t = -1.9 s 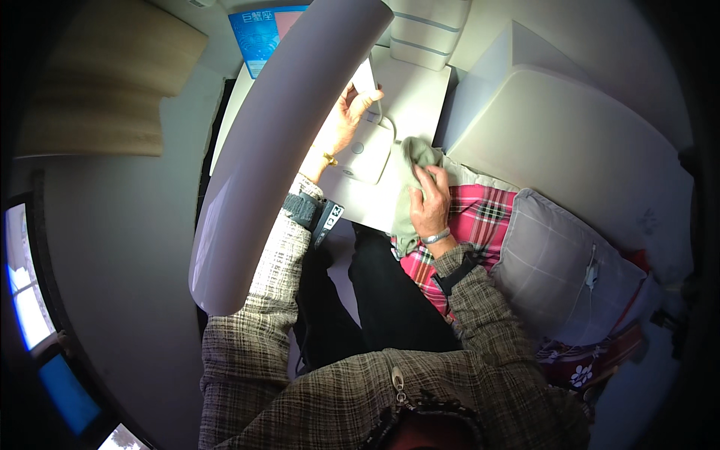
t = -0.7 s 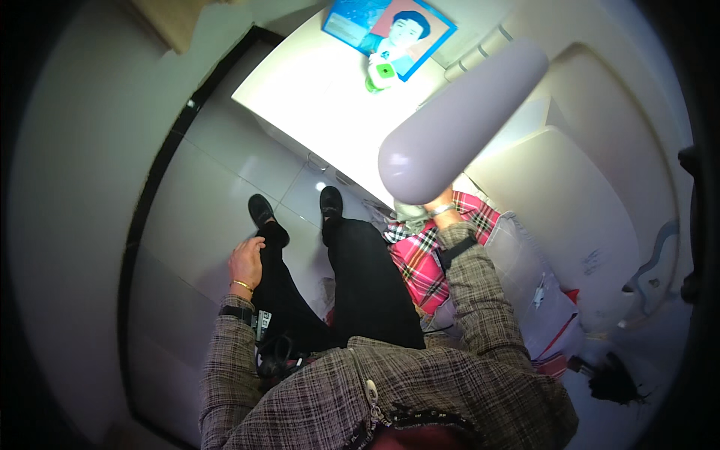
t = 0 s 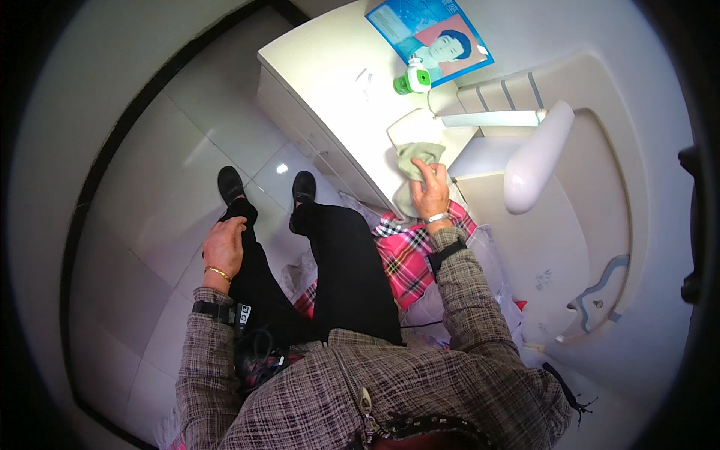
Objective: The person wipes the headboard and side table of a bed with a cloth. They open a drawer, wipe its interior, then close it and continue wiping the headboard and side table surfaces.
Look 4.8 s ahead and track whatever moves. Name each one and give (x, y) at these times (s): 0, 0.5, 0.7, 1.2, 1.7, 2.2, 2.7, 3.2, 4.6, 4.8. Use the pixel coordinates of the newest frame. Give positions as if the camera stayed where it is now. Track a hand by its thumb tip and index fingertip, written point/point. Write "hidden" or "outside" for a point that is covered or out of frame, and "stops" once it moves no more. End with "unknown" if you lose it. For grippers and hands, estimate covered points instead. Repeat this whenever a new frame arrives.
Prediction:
gray-green cloth: (414, 164) (408, 161) (429, 193) (423, 172) (375, 131) (413, 173) (410, 173) (425, 162) (406, 151) (396, 144)
right hand: (418, 179)/(418, 161) (411, 179)/(407, 160) (428, 193)/(431, 179) (437, 154)/(447, 145) (379, 139)/(383, 127) (424, 164)/(437, 146) (420, 170)/(434, 149) (436, 141)/(447, 131) (420, 136)/(421, 124) (416, 147)/(413, 131)

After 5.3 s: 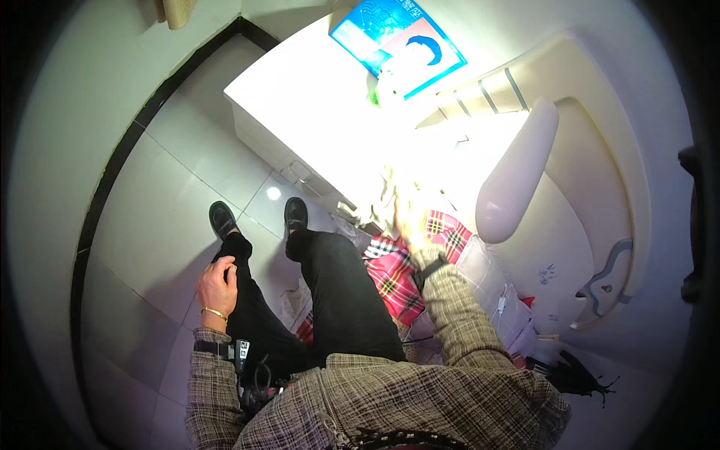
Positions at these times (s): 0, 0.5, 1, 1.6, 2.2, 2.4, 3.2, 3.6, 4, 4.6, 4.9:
gray-green cloth: (386, 191) (416, 186) (388, 172) (410, 204) (403, 207) (381, 210) (322, 126) (341, 157) (372, 188) (349, 132) (352, 109)
crumpled white tissue: (342, 106) (342, 106) (342, 106) (342, 106) (342, 106) (342, 106) (342, 106) (372, 147) hidden hidden hidden
left hand: (232, 268)/(231, 261) (233, 267)/(231, 259) (232, 267)/(231, 260) (232, 266)/(232, 259) (232, 267)/(231, 260) (233, 269)/(232, 262) (223, 290)/(222, 284) (136, 248)/(135, 243) (248, 41)/(253, 30) (358, 27)/(359, 24) (345, 9)/(344, 9)
right hand: (400, 194)/(401, 183) (432, 172)/(437, 159) (409, 175)/(404, 156) (429, 192)/(433, 177) (414, 196)/(422, 176) (381, 221)/(386, 196) (334, 143)/(344, 122) (344, 175)/(366, 157) (362, 210)/(374, 205) (331, 151)/(349, 156) (331, 135)/(371, 145)

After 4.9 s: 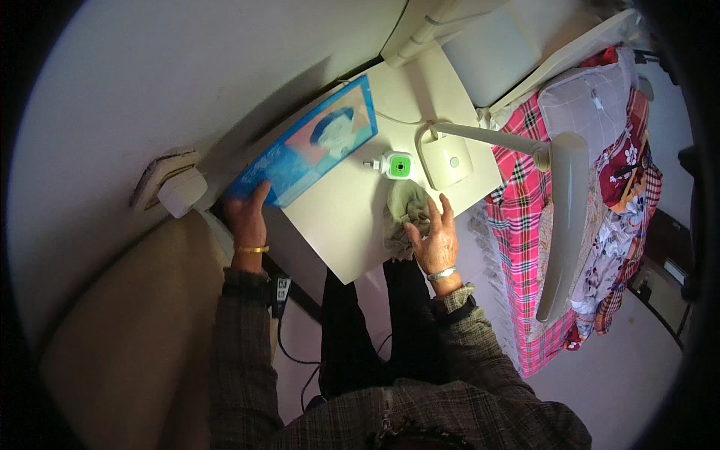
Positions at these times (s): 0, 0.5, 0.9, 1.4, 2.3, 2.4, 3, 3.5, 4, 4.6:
gray-green cloth: (405, 214) (405, 214) (405, 214) (398, 192) (288, 136) (274, 144) (333, 234) (353, 180) (358, 218) (369, 227)
blue portrait photo frame: (312, 146) (269, 224) (269, 249) (270, 267) (261, 296) (265, 299) (264, 316) (267, 308) (275, 240) (331, 149)
green and white plug-in mosquito repeller: (395, 165) (400, 140) (410, 97) (416, 98) stops
left hand: (263, 183)/(258, 178) (233, 268)/(224, 260) (234, 288)/(226, 282) (238, 301)/(233, 297) (236, 326)/(234, 320) (238, 328)/(237, 324) (233, 352)/(231, 347) (226, 350)/(227, 345) (234, 284)/(227, 278) (279, 183)/(276, 182)
right hand: (411, 227)/(431, 195) (405, 156)/(413, 121) (408, 113)/(428, 79) (385, 209)/(390, 182) (282, 166)/(267, 142) (275, 175)/(256, 156) (338, 274)/(320, 264) (356, 196)/(340, 181) (360, 247)/(341, 233) (370, 258)/(352, 245)

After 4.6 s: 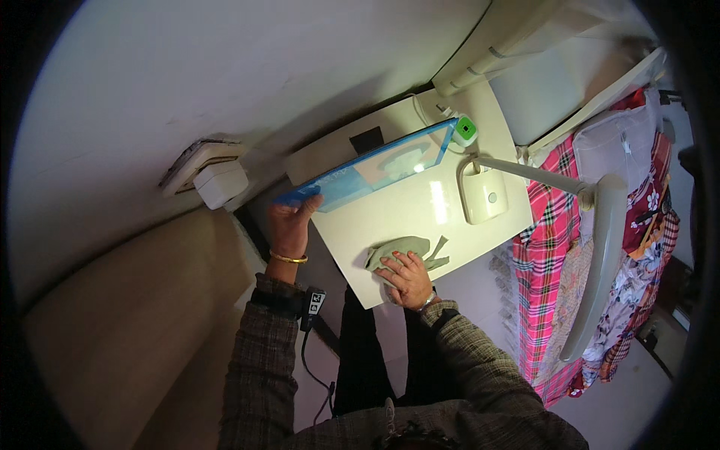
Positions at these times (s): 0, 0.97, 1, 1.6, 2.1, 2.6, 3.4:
gray-green cloth: (399, 254) (398, 254) (397, 253) (340, 299) (310, 184) (311, 163) (346, 204)
left hand: (318, 195)/(314, 194) (343, 277)/(331, 264) (353, 286)/(345, 273) (328, 309)/(340, 286) (323, 201)/(313, 181) (322, 167)/(319, 159) (362, 212)/(345, 201)
right hand: (394, 286)/(379, 270) (402, 279)/(387, 265) (402, 278)/(387, 265) (366, 308)/(354, 291) (418, 263)/(414, 238) (421, 270)/(418, 243) (428, 276)/(423, 248)

